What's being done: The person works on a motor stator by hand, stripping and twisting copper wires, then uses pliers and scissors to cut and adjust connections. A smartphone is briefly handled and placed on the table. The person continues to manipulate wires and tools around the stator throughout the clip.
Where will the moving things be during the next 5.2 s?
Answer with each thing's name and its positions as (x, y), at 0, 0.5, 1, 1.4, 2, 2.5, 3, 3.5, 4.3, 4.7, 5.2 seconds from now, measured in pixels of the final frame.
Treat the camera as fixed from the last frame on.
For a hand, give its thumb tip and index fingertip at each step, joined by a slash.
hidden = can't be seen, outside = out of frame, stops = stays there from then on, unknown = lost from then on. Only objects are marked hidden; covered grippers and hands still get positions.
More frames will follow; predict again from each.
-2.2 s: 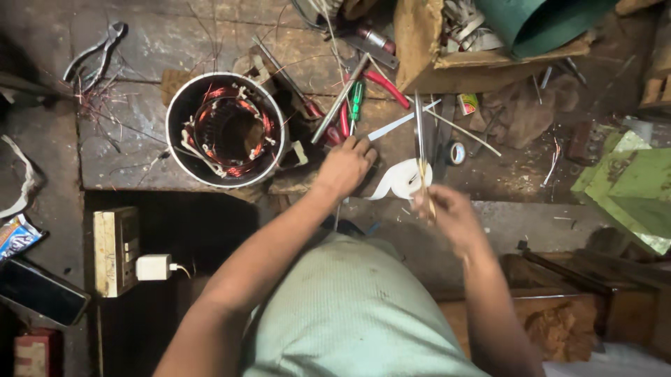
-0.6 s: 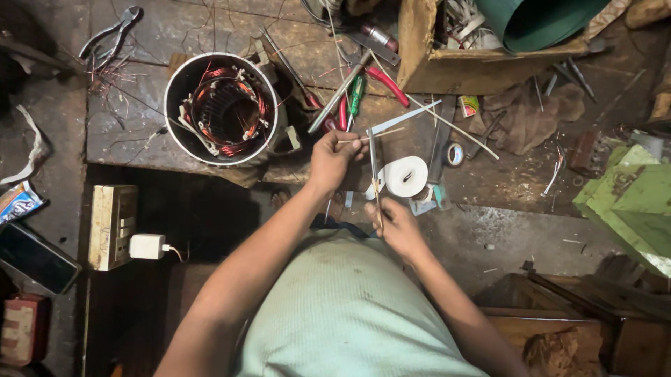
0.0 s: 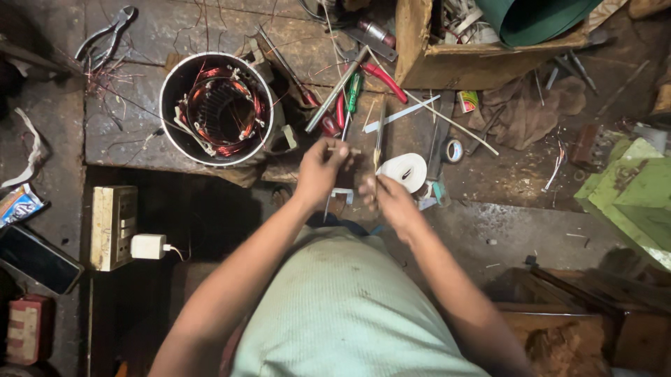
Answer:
brass-handled scissors: (377, 152) (362, 136) (362, 136) (362, 136) (362, 136) (362, 136) (362, 136) (362, 136) (368, 141) (405, 209) (379, 150)
short cream insulation sleeve: (342, 150) (360, 189) (402, 168) (360, 151) (324, 145) (310, 152) (271, 140) (265, 128) stops
long cream insulation sleeve: (454, 124) (454, 124) (454, 124) (454, 124) (454, 124) (454, 124) (454, 124) (454, 124) (454, 124) (417, 101) (389, 104)
left hand: (349, 143)/(349, 143) (339, 191)/(339, 188) (289, 155)/(296, 130) (296, 164)/(297, 132) (281, 150)/(283, 144) (277, 149)/(280, 144) (215, 147)/(210, 120) (187, 201)/(189, 192) (471, 181)/(502, 165) (441, 130)/(448, 118) (364, 95)/(365, 90)
right hand: (368, 179)/(359, 178) (354, 194)/(354, 183) (388, 171)/(393, 162) (346, 156)/(354, 140) (312, 147)/(318, 135) (298, 153)/(306, 143) (262, 129)/(260, 117) (347, 167)/(357, 154) (376, 151)/(364, 147) (394, 236)/(395, 244) (376, 173)/(362, 183)

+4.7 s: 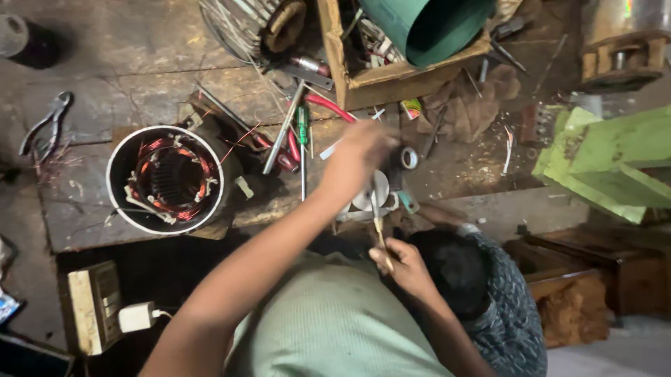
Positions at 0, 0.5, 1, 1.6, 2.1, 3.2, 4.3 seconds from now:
brass-handled scissors: (377, 222) (336, 176) (341, 165) (316, 176) stops
short cream insulation sleeve: hidden (301, 136) (298, 192) (278, 242) (190, 217) (158, 226) hidden
long cream insulation sleeve: (362, 121) (338, 129) (391, 116) stops
left hand: (386, 148)/(390, 136) (308, 131)/(308, 125) (306, 193)/(299, 176) (211, 260)/(188, 244) (132, 235)/(150, 226) (113, 251)/(127, 242) (150, 233)/(139, 212)
right hand: (372, 251)/(376, 258) (337, 200)/(328, 210) (342, 197)/(336, 184) (275, 254)/(269, 245) (166, 235)/(166, 224) (128, 242)/(135, 226) (199, 234)/(218, 219)

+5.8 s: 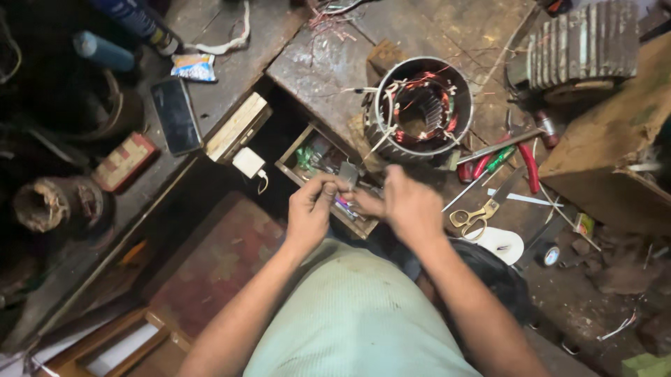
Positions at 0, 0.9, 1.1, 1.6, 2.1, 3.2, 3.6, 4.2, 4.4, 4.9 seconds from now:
dark flat scraping blade: hidden hidden (369, 171) (372, 178) (370, 188) (368, 185) (373, 161) (394, 147) (363, 165) (366, 181)
left hand: (335, 184)/(343, 187) (334, 186)/(344, 189) (335, 187)/(345, 189) (344, 210)/(351, 197) (337, 192)/(344, 187) (348, 202)/(348, 187) (331, 208)/(338, 192) (347, 195)/(347, 190) (327, 204)/(336, 185) (331, 201)/(333, 190)
right hand: (371, 196)/(384, 187) (359, 205)/(371, 185) (368, 200)/(373, 188) (376, 191)/(376, 183) (369, 193)/(370, 187) (379, 184)/(384, 175) (373, 196)/(376, 189) (392, 179)/(397, 163) (369, 191)/(370, 175) (367, 193)/(372, 188)

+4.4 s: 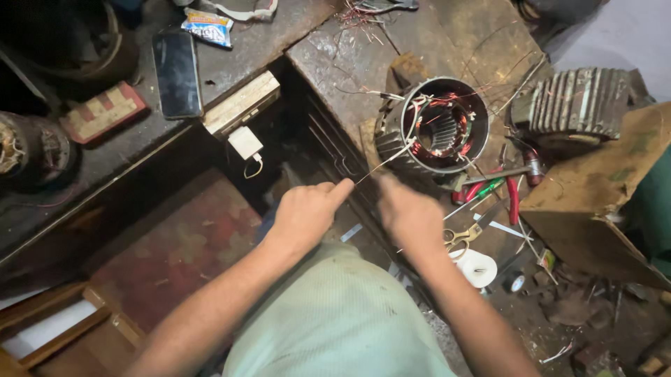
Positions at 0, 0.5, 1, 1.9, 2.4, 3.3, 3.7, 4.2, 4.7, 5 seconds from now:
dark flat scraping blade: (375, 173) (373, 188) (359, 197) (357, 195) (381, 165) (419, 160) (369, 171) (367, 176) (395, 173) (367, 183)
left hand: (331, 204)/(345, 187) (337, 202)/(341, 192) (349, 210)/(349, 204) (348, 205)/(347, 200) (338, 198)/(346, 189) (368, 197)/(369, 190) (335, 194)/(341, 184) (340, 201)/(341, 191) (354, 193)/(361, 193) (341, 204)/(352, 185)
right hand: (377, 199)/(380, 184) (372, 200)/(378, 196) (368, 208)/(372, 199) (363, 206)/(369, 198) (378, 189)/(386, 186) (416, 174)/(417, 173) (368, 184)/(378, 186) (366, 183)/(376, 190) (390, 182)/(394, 175) (383, 186)/(390, 186)

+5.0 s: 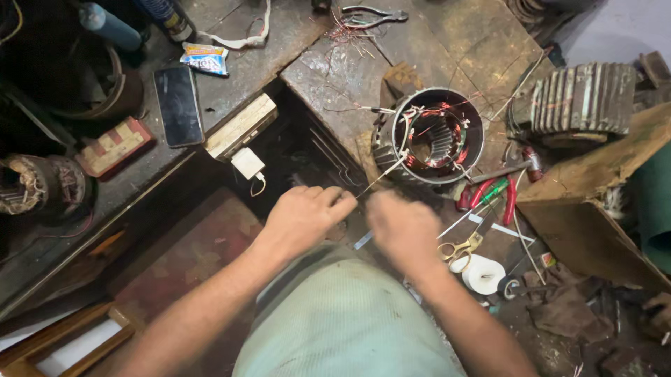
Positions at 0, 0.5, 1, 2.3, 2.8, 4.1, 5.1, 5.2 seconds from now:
dark flat scraping blade: (364, 199) (356, 202) (358, 207) (354, 207) (355, 204) (374, 183) (388, 190) (356, 205)
right hand: (379, 200)/(386, 200) (365, 202)/(376, 207) (365, 211)/(370, 207) (359, 212)/(368, 214) (360, 211)/(373, 215) (370, 201)/(381, 210) (391, 195)/(401, 204) (368, 209)/(377, 214)

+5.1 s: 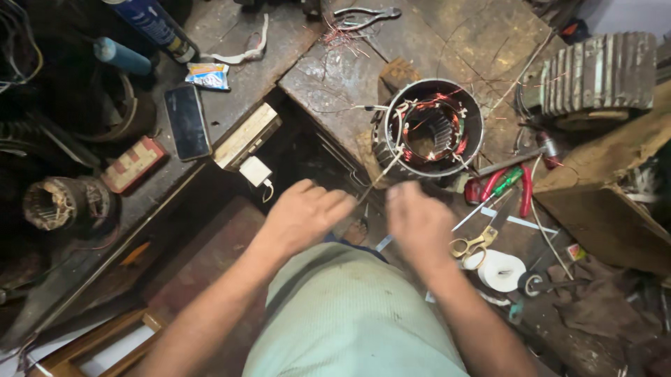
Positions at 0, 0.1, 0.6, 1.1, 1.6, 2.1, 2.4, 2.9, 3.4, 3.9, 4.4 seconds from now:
motor stator with copper windings: (432, 129) (432, 129) (432, 129) (432, 132) (433, 112) (439, 99) stops
dark flat scraping blade: (385, 186) (355, 204) (448, 201) (464, 198) (415, 199) (412, 221) (405, 172) (420, 174) (374, 177) (371, 174) (416, 165)
left hand: (337, 213)/(348, 200) (329, 215)/(340, 202) (310, 204)/(295, 169) (417, 198)/(373, 134) (387, 164)/(398, 87) (373, 137)/(364, 99) (398, 155)/(411, 135) (374, 157)/(382, 159) (363, 165)/(371, 169) (367, 163)/(373, 167) (374, 180)/(380, 179)
right hand: (388, 192)/(400, 200) (367, 208)/(376, 211) (440, 210)/(438, 216) (444, 199)/(469, 183) (398, 197)/(424, 185) (403, 208)/(412, 204) (406, 187)/(422, 171) (417, 190)/(427, 189) (383, 185)/(385, 172) (384, 183)/(388, 173) (413, 181)/(414, 185)

